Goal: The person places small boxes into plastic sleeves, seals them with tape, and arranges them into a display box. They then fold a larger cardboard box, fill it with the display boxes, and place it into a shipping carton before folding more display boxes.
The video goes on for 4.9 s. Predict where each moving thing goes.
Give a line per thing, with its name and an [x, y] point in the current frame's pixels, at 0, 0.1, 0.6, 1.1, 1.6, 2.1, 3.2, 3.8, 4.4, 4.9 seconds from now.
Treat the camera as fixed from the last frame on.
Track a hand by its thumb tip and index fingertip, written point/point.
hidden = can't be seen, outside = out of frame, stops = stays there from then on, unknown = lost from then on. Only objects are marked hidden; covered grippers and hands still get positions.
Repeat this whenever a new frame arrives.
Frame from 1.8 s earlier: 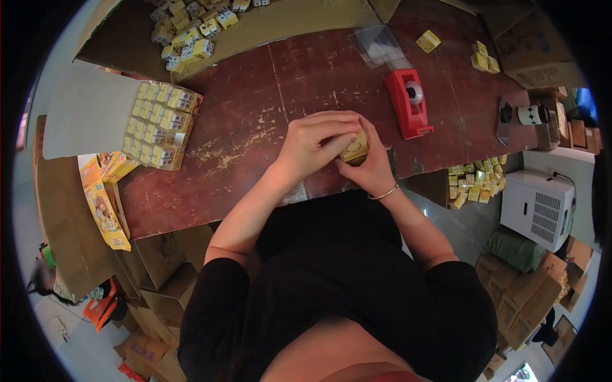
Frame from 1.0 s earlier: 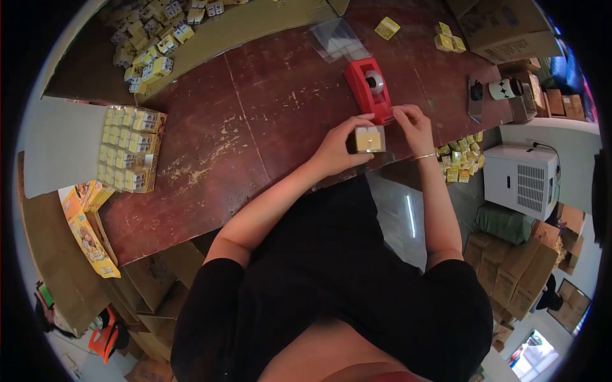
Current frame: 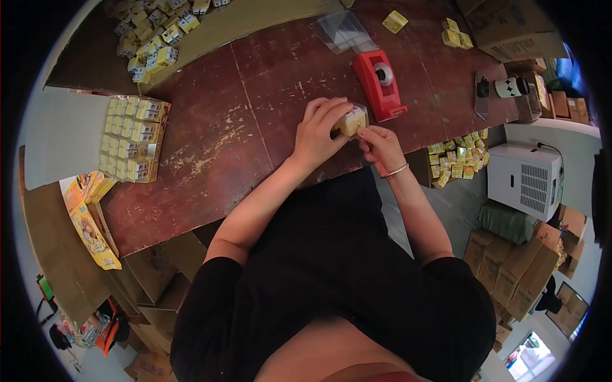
clear sleeve pack of small yellow boxes: [351, 121] [345, 122] [337, 118] [382, 126] [348, 119] [274, 132] [125, 159] [149, 151] [149, 151] hidden
filled yellow display box: [134, 138] [134, 138] [134, 138] [134, 138] [134, 138] [134, 138] [127, 141] [139, 145] [223, 110] [216, 111]
left hand: [347, 131]/[350, 106] [344, 136]/[344, 108] [347, 133]/[343, 102] [384, 145]/[389, 111] [341, 129]/[341, 99] [260, 145]/[266, 124] [142, 172]/[116, 191] [115, 196]/[118, 181] [107, 135]/[129, 98] [208, 173]/[201, 143]
right hand: [360, 132]/[355, 130] [348, 127]/[350, 117] [364, 142]/[367, 117] [402, 121]/[401, 120] [361, 132]/[357, 135] [269, 149]/[274, 105] [125, 160]/[107, 167] [130, 115]/[135, 119] outside/[237, 9] [259, 143]/[219, 133]

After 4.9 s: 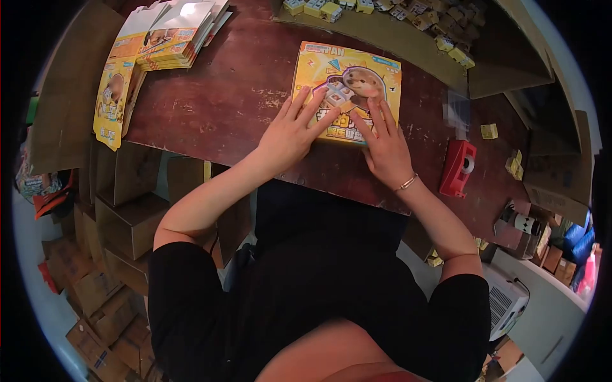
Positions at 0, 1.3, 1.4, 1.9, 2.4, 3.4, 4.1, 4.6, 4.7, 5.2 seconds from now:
filled yellow display box: [346, 93] [350, 101] [350, 100] [347, 99] [369, 66] [382, 67] [377, 68] [387, 90] [368, 104] [238, 167]
left hand: [310, 135]/[336, 109] [312, 146]/[311, 136] [311, 146]/[309, 135] [319, 154]/[309, 132] [350, 20]/[339, 12] [453, 199]/[457, 190] [368, 46]/[360, 18] [359, 92]/[347, 42] [339, 115]/[282, 57] [182, 164]/[171, 129]
right hand: [367, 146]/[354, 114] [378, 158]/[397, 141] [377, 159]/[398, 139] [375, 152]/[397, 130] [465, 105]/[463, 85] [461, 205]/[462, 204] [386, 65]/[402, 50] [430, 56]/[443, 81] [435, 88]/[411, 113] [296, 141]/[300, 107]

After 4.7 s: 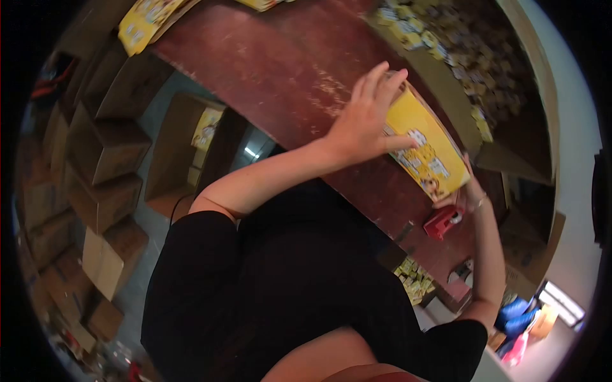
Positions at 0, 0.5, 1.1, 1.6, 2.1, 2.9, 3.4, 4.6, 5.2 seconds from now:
filled yellow display box: [423, 141] [316, 135] [177, 150] [188, 173] [210, 172] [197, 168] stops
empty yellow display box: outside outside outside outside outside outside outside [351, 120] [346, 111]
open brown shipping carton: [186, 153] [186, 153] [184, 158] [184, 156] [185, 154] [193, 153] hidden [204, 160] [204, 160]
left hand: [412, 143]/[401, 73] [242, 103]/[238, 60] [144, 168]/[157, 159] [172, 172]/[162, 183] [203, 179]/[193, 187] [179, 131]/[191, 135] outside [286, 109]/[338, 107] [378, 106]/[385, 57]
right hand: [468, 153]/[436, 159] [371, 144]/[371, 113] [212, 166]/[204, 155] [224, 161]/[208, 150] [228, 161]/[213, 151] [236, 174]/[222, 156] [240, 171]/[230, 151] [422, 135]/[398, 127] [389, 125]/[390, 110]

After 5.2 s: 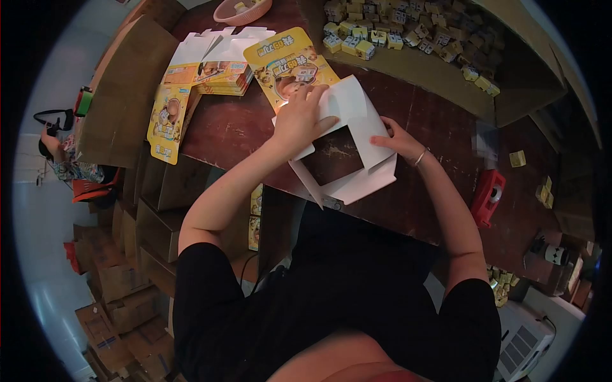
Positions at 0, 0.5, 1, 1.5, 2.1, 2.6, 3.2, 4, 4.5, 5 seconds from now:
empty yellow display box: [337, 143] [330, 146] [331, 143] [329, 147] [337, 142] [344, 140] [323, 146] [339, 145] [337, 152] [263, 189]
left hand: [341, 128]/[324, 85] [290, 166]/[290, 121] [298, 143]/[296, 109] [314, 143]/[304, 97] [324, 124]/[318, 85] [283, 153]/[269, 127] [321, 159]/[272, 134] [321, 163]/[293, 136] [314, 171]/[281, 146] [284, 213]/[284, 196]
right hand: [369, 137]/[376, 122] [367, 146]/[374, 119] [382, 137]/[368, 128] [365, 135]/[367, 97] [360, 139]/[361, 125] [367, 125]/[377, 80] [351, 141]/[363, 98] [345, 192]/[350, 161] [386, 173]/[396, 156] [295, 242]/[270, 229]

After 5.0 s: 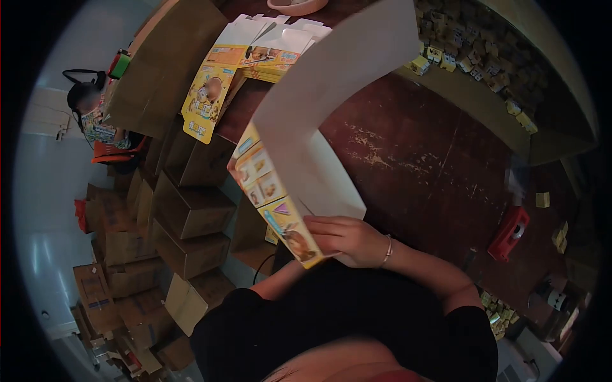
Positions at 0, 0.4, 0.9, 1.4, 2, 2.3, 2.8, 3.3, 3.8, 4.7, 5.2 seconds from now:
empty yellow display box: [301, 186] [337, 108] stops
clear plastic sleeve: hidden hidden hidden [520, 178] [520, 178] [520, 178] [520, 173] [475, 192] [460, 191] [459, 224] [462, 231]
handful of small yellow toy blocks: hidden hidden [404, 55] [404, 55] [404, 55] [406, 53] [449, 98] [446, 110] stops
left hand: [317, 214]/[319, 197] [363, 200]/[356, 180] [401, 189]/[406, 126] [440, 216]/[475, 163] [463, 118]/[467, 110] [419, 45]/[410, 32] [463, 102]/[455, 79] [475, 188]/[476, 188] [465, 185]/[465, 181] [466, 211]/[473, 197] [472, 215]/[478, 211]
right hand: [330, 247]/[309, 229] [338, 147]/[329, 137] [407, 184]/[400, 177] [444, 208]/[446, 207] [485, 207]/[484, 203] [521, 209]/[521, 205] [505, 173]/[512, 175] [478, 211]/[492, 189] [460, 206]/[473, 192] [451, 229]/[457, 205] [449, 235]/[458, 211]

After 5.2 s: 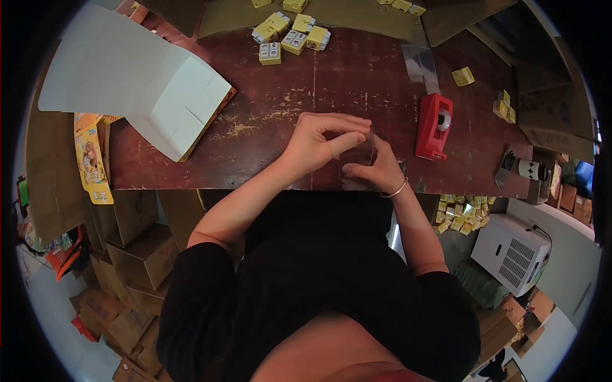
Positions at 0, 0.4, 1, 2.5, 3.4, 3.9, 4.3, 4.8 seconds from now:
clear plastic sleeve: [357, 158] [357, 160] [358, 163] [369, 126] [332, 85] [330, 116] [307, 118] [291, 113]
small yellow box: [463, 76] [463, 76] [463, 76] [463, 76] [446, 66] [347, 87] [318, 115] [280, 133]
left hand: [357, 136]/[363, 128] [354, 136]/[361, 128] [352, 143]/[360, 131] [346, 95]/[359, 72] [331, 109]/[340, 91] [333, 137]/[328, 104] [316, 123]/[303, 95] [279, 134]/[277, 119]
right hand: [345, 168]/[346, 135] [346, 171]/[345, 140] [346, 173]/[347, 143] [391, 129]/[386, 112] [448, 74]/[453, 55] [359, 102]/[358, 73] [343, 120]/[335, 98] [312, 44]/[324, 35]

